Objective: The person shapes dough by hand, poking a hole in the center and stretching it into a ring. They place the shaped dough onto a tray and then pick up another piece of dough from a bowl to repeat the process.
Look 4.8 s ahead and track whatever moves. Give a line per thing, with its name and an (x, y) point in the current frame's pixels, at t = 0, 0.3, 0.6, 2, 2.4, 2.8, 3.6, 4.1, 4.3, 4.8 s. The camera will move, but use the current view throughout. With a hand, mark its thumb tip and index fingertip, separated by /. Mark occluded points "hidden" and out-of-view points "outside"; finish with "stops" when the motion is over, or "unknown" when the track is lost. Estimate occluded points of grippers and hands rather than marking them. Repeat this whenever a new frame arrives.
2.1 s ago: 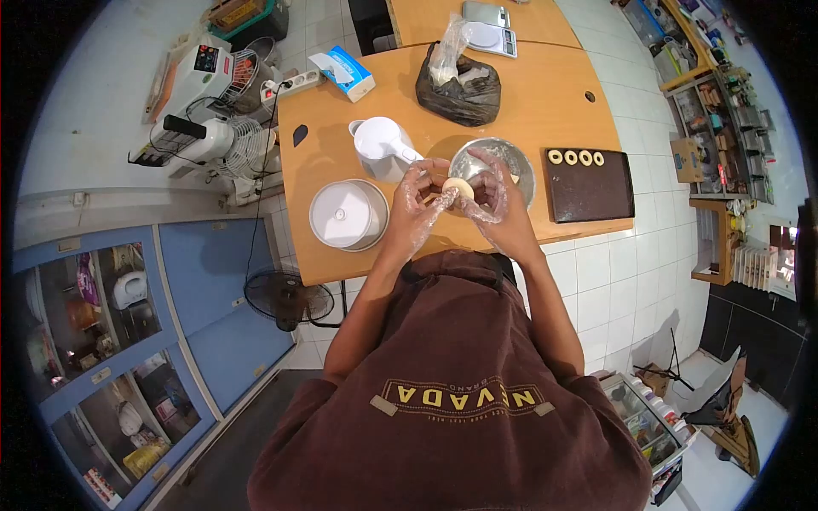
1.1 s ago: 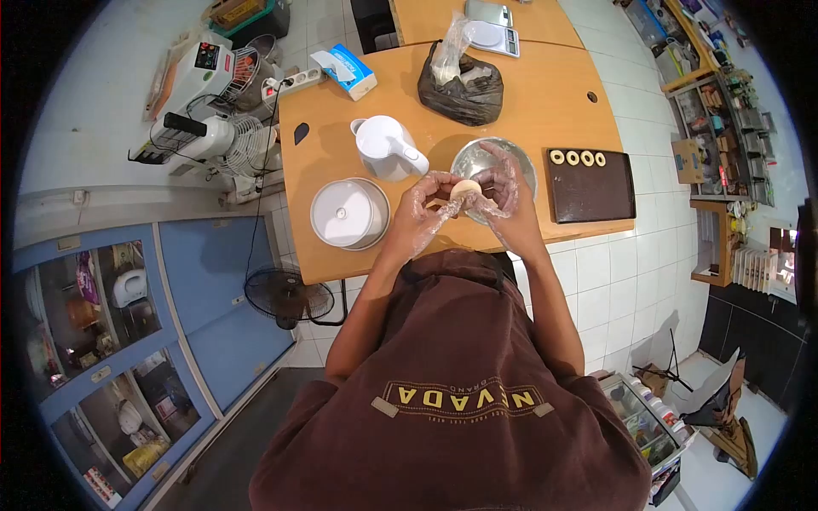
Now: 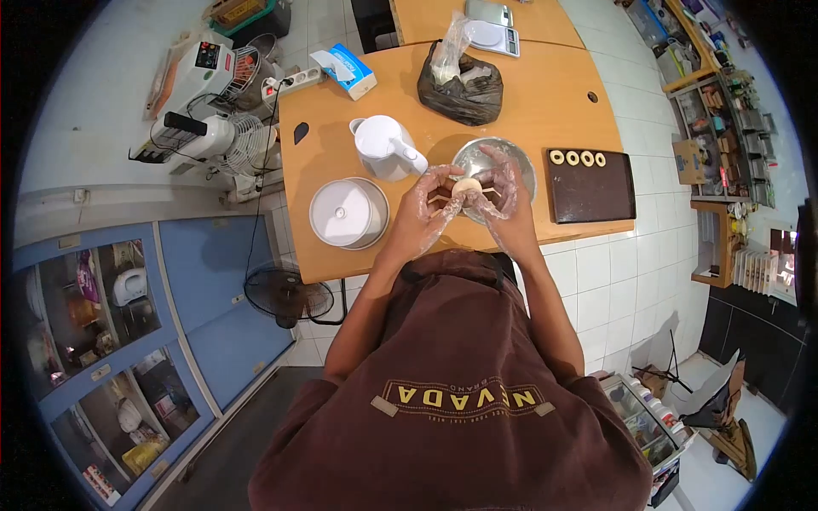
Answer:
left hand: (461, 200)/(461, 173) (459, 195)/(459, 175) (460, 198)/(462, 185) (461, 195)/(466, 190) (461, 192)/(465, 185) (462, 197)/(464, 192) (460, 195)/(458, 181) (461, 196)/(460, 174) (463, 191)/(460, 174) (462, 191)/(458, 166)

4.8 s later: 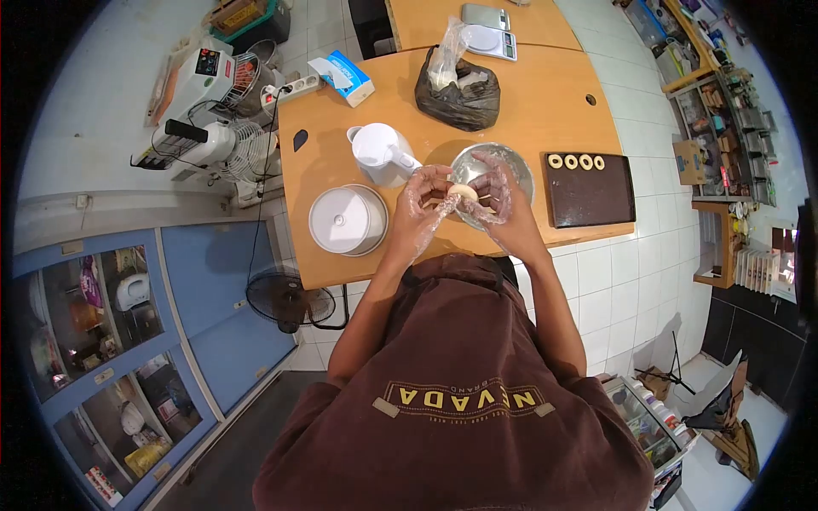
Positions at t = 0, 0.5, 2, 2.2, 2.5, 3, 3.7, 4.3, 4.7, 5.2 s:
pale dough ring: (461, 195) (463, 189) (519, 173) (529, 172) (547, 178) (586, 179) (625, 189) (621, 185) (621, 191) (615, 191)
left hand: (457, 198)/(453, 174) (460, 200)/(457, 180) (515, 180)/(516, 172) (522, 174)/(523, 169) (540, 189)/(535, 174) (580, 190)/(574, 179) (620, 196)/(616, 189) (615, 192)/(613, 179) (615, 198)/(610, 188) (609, 198)/(604, 184)
right hand: (465, 206)/(475, 156) (467, 199)/(483, 154) (526, 176)/(525, 139) (536, 176)/(534, 138) (558, 183)/(556, 142) (593, 184)/(594, 149) (630, 194)/(635, 164) (627, 193)/(631, 165) (629, 193)/(632, 165) (621, 195)/(624, 167)

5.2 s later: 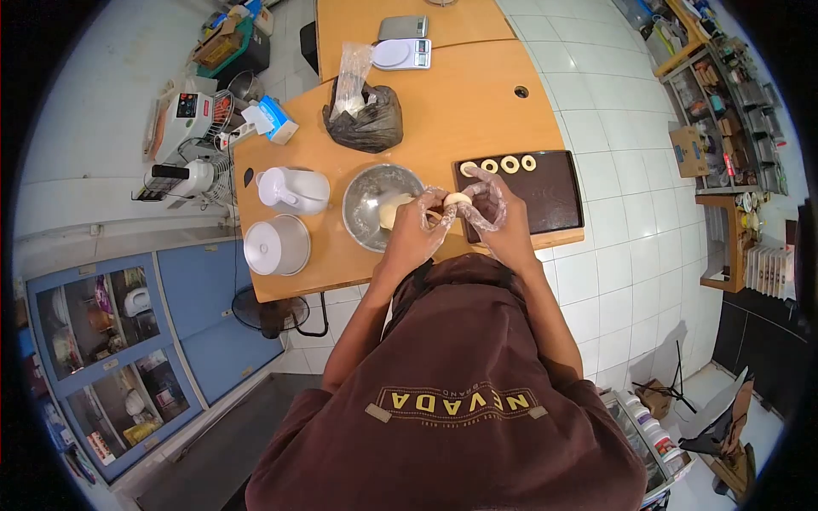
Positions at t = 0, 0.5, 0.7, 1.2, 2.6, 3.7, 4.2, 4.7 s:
left hand: (451, 213)/(450, 196) (457, 211)/(461, 199) (450, 208)/(460, 194) (438, 209)/(451, 200) (438, 207)/(449, 199) (440, 205)/(443, 194) (428, 206)/(436, 198) (448, 218)/(449, 200)

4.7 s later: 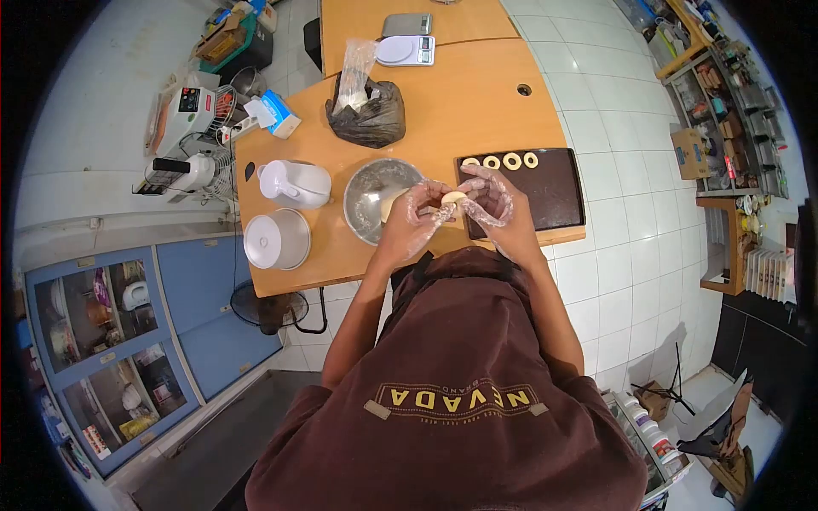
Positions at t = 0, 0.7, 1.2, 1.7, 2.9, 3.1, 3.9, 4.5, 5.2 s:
left hand: (451, 210)/(452, 193) (446, 201)/(451, 193) (438, 200)/(443, 190) (443, 205)/(446, 196) (443, 219)/(440, 202) (440, 215)/(439, 198) (434, 196)/(442, 194) (438, 201)/(444, 192) (444, 211)/(444, 201)
right hand: (464, 204)/(466, 170) (462, 203)/(462, 178) (459, 201)/(459, 191) (456, 200)/(455, 186) (448, 210)/(450, 179) (450, 215)/(449, 182) (454, 210)/(450, 177) stops

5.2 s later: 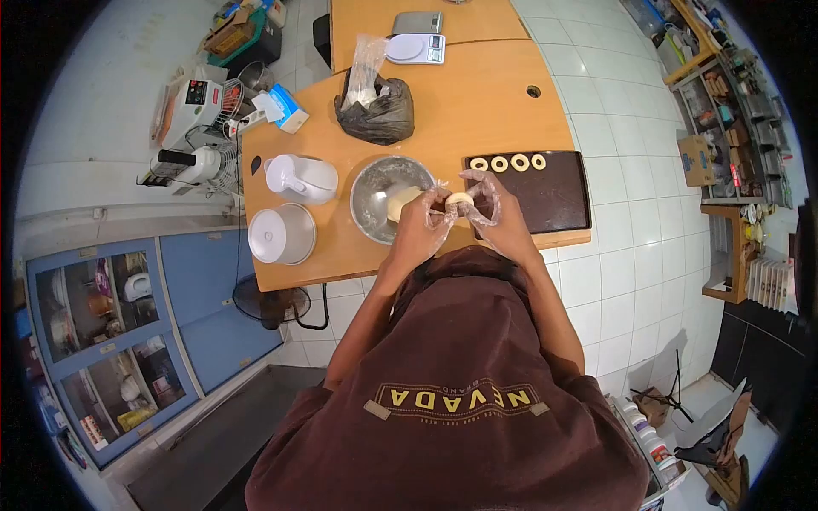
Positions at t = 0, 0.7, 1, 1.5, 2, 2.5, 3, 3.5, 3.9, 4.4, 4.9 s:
pale dough ring: (459, 202) (444, 201) (421, 202) (393, 220) (390, 222) (387, 223) (394, 225) (409, 217) (418, 213) stops
left hand: (452, 210)/(452, 200) (437, 207)/(438, 195) (418, 208)/(421, 198) (388, 223)/(394, 216) (389, 227)/(386, 216) (385, 228)/(378, 211) (394, 232)/(380, 212) (405, 226)/(398, 210) (415, 220)/(410, 204) (411, 214)/(413, 205) (405, 213)/(407, 205)
right hand: (464, 209)/(464, 177) (447, 208)/(446, 178) (428, 208)/(425, 179) (397, 219)/(389, 191) (392, 230)/(386, 198) (392, 232)/(387, 196) (399, 231)/(390, 194) (411, 223)/(405, 188) (420, 221)/(411, 183) (420, 219)/(411, 186) (417, 222)/(408, 191)

